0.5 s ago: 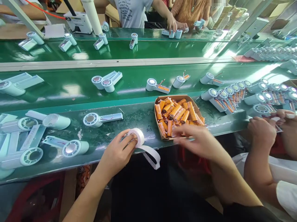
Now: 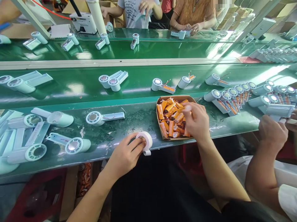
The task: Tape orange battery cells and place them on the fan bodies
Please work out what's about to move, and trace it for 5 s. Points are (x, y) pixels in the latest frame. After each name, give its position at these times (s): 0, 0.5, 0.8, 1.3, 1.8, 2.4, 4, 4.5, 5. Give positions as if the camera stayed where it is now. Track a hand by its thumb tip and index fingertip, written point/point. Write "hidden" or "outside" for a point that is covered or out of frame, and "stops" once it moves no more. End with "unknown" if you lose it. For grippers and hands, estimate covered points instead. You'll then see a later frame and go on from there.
white tape roll: (144, 141) (155, 147) (153, 150) (158, 152) (136, 143) (136, 143) (136, 143) (136, 143) (137, 140)
orange battery cell: (187, 114) (173, 135) (166, 141) (172, 133) (211, 118) (166, 74) hidden (181, 81) (181, 81)
light blue fan body: (103, 118) (103, 118) (103, 118) (103, 118) (106, 116) (145, 90) (159, 83) (174, 79) (174, 79)
light blue fan body: (118, 81) (118, 81) (118, 81) (118, 81) (118, 81) (118, 81) (144, 74) (129, 98) (119, 114)
light blue fan body: (110, 78) (110, 78) (110, 78) (110, 78) (110, 78) (110, 78) (136, 69) (120, 94) (107, 109)
left hand: (140, 147)/(146, 144) (150, 152)/(156, 150) (149, 153)/(153, 152) (160, 157)/(162, 155) (106, 122)/(108, 121) (143, 93)/(144, 97) (149, 80)/(146, 77) (127, 108)/(126, 99) (137, 147)/(140, 146)
right hand: (184, 111)/(181, 108) (173, 141)/(181, 138) (167, 153)/(171, 143) (176, 134)/(181, 124) (204, 124)/(223, 112) (161, 86)/(161, 78) (164, 89)/(160, 89) (201, 111)/(194, 107) (155, 155)/(157, 140)

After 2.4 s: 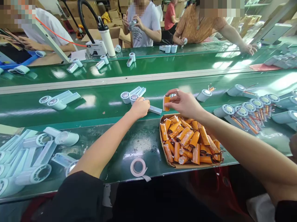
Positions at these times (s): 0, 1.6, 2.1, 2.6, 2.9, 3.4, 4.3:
white tape roll: (138, 167) (138, 167) (138, 167) (140, 163) (139, 158) (130, 159) (158, 179)
orange battery cell: (166, 103) hidden (207, 99) stops
light blue fan body: (149, 108) (161, 101) (198, 98) stops
light blue fan body: (137, 96) (148, 94) (133, 116) (121, 135) stops
light blue fan body: (129, 95) (139, 92) (124, 114) (110, 129) stops
left hand: (147, 110)/(149, 113) (153, 97)/(150, 93) (131, 126)/(130, 117) (139, 173)/(143, 172) (136, 168)/(141, 164) (128, 166)/(134, 165) (152, 187)/(161, 186)
right hand: (165, 105)/(164, 97) (169, 106)/(165, 104) (212, 135)/(203, 129) (159, 187)/(161, 168) (150, 185)/(152, 168) (171, 218)/(169, 214) (182, 178)/(182, 172)

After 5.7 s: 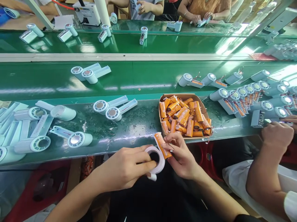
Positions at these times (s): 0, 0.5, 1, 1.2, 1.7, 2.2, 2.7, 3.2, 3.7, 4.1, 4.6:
white tape roll: (154, 160) (148, 164) (131, 140) (134, 132) (132, 132) (132, 132) (132, 132) (132, 132) (129, 132) (121, 138) (130, 140)
orange battery cell: (163, 146) (158, 158) (203, 142) (192, 140) (206, 129) (186, 84) (164, 82) (175, 80) (192, 78) stops
light blue fan body: (120, 110) (120, 110) (120, 110) (120, 110) (143, 100) (153, 84) (155, 83) (161, 77) (183, 78) stops
left hand: (147, 165)/(156, 167) (143, 172)/(149, 171) (128, 153)/(134, 147) (130, 125)/(131, 123) (132, 104)/(140, 102) (148, 88)/(151, 90) (158, 80)/(157, 81) (162, 78)/(163, 76) (122, 137)/(128, 135) (120, 144)/(124, 142) (130, 147)/(133, 142)
right hand: (167, 153)/(160, 149) (157, 162)/(150, 156) (195, 147)/(197, 131) (188, 146)/(194, 128) (202, 130)/(203, 123) (186, 83)/(183, 80) (161, 84)/(159, 82) (162, 80)/(160, 79) (170, 144)/(166, 147) (142, 190)/(154, 191) (182, 122)/(176, 119)

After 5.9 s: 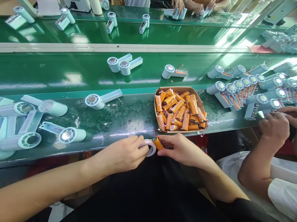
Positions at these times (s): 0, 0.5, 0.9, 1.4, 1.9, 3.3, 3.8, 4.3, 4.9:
white tape roll: (148, 148) (136, 136) (127, 130) (127, 130) (127, 130) (127, 130) (129, 131) (123, 131) (124, 130)
orange battery cell: (158, 144) (238, 108) (216, 123) (193, 62) (145, 76) (201, 53) stops
light blue fan body: (101, 99) (101, 99) (107, 97) (141, 79) (139, 73) (188, 50) stops
light blue fan body: (130, 65) (130, 65) (130, 65) (130, 65) (130, 65) (144, 68) (114, 105) stops
light blue fan body: (118, 62) (118, 62) (118, 62) (118, 62) (118, 62) (132, 61) (95, 93) stops
left hand: (142, 151)/(144, 153) (137, 146)/(141, 143) (106, 102)/(109, 101) (140, 84)/(140, 86) (144, 76)/(145, 80) (140, 78)/(139, 69) (125, 137)/(132, 131) (119, 136)/(126, 134) (120, 137)/(127, 134)
right hand: (155, 156)/(153, 148) (230, 110)/(245, 104) (208, 128)/(217, 120) (174, 77)/(176, 72) (144, 86)/(143, 82) (160, 106)/(154, 97) (131, 147)/(135, 143) (149, 166)/(149, 161) (192, 99)/(194, 92)

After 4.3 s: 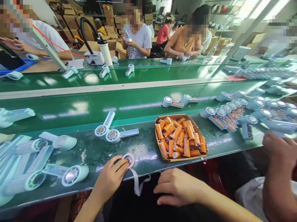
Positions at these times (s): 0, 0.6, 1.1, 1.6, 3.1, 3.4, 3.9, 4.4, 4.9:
white tape roll: (128, 161) (129, 160) (142, 168) (147, 172) (134, 154) (132, 155) stops
orange battery cell: hidden (190, 125) (177, 147) (179, 164) (213, 135) (200, 144) (188, 112) (154, 104) (151, 108)
light blue fan body: (120, 134) (120, 134) (120, 134) (120, 134) (120, 134) (122, 134) (143, 109) (145, 107) (147, 107)
left hand: (124, 168)/(131, 164) (126, 168)/(132, 164) (136, 176)/(145, 175) (139, 180)/(149, 180) (131, 157)/(132, 151) (121, 139)/(123, 138) (140, 112)/(142, 113) (144, 110)/(145, 109) (147, 104)/(148, 105)
right hand: (158, 205)/(157, 198) (189, 127)/(189, 119) (181, 150)/(173, 138) (179, 169)/(177, 147) (205, 140)/(218, 123) (198, 149)/(204, 135) (184, 116)/(198, 108) (152, 106)/(150, 104) (151, 111)/(148, 109)

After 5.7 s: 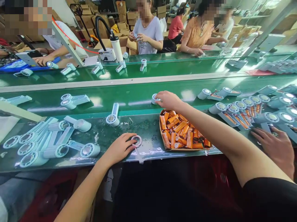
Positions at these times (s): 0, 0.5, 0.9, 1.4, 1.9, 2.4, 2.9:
white tape roll: (136, 141) (134, 146) (141, 144) (148, 150) (155, 155) (159, 149) (138, 134)
orange battery cell: hidden hidden hidden (174, 127) (165, 146) (176, 142) (198, 134)
left hand: (135, 144)/(137, 142) (132, 152)/(135, 150) (135, 149)/(142, 148) (141, 154)/(150, 154) (149, 159)/(155, 160) (158, 156)/(168, 154) (126, 123)/(124, 117)
right hand: (156, 102)/(154, 101) (151, 190)/(159, 196) (164, 126)/(160, 116) (171, 130)/(175, 129) (164, 153)/(169, 152) (169, 147)/(172, 137) (197, 135)/(210, 128)

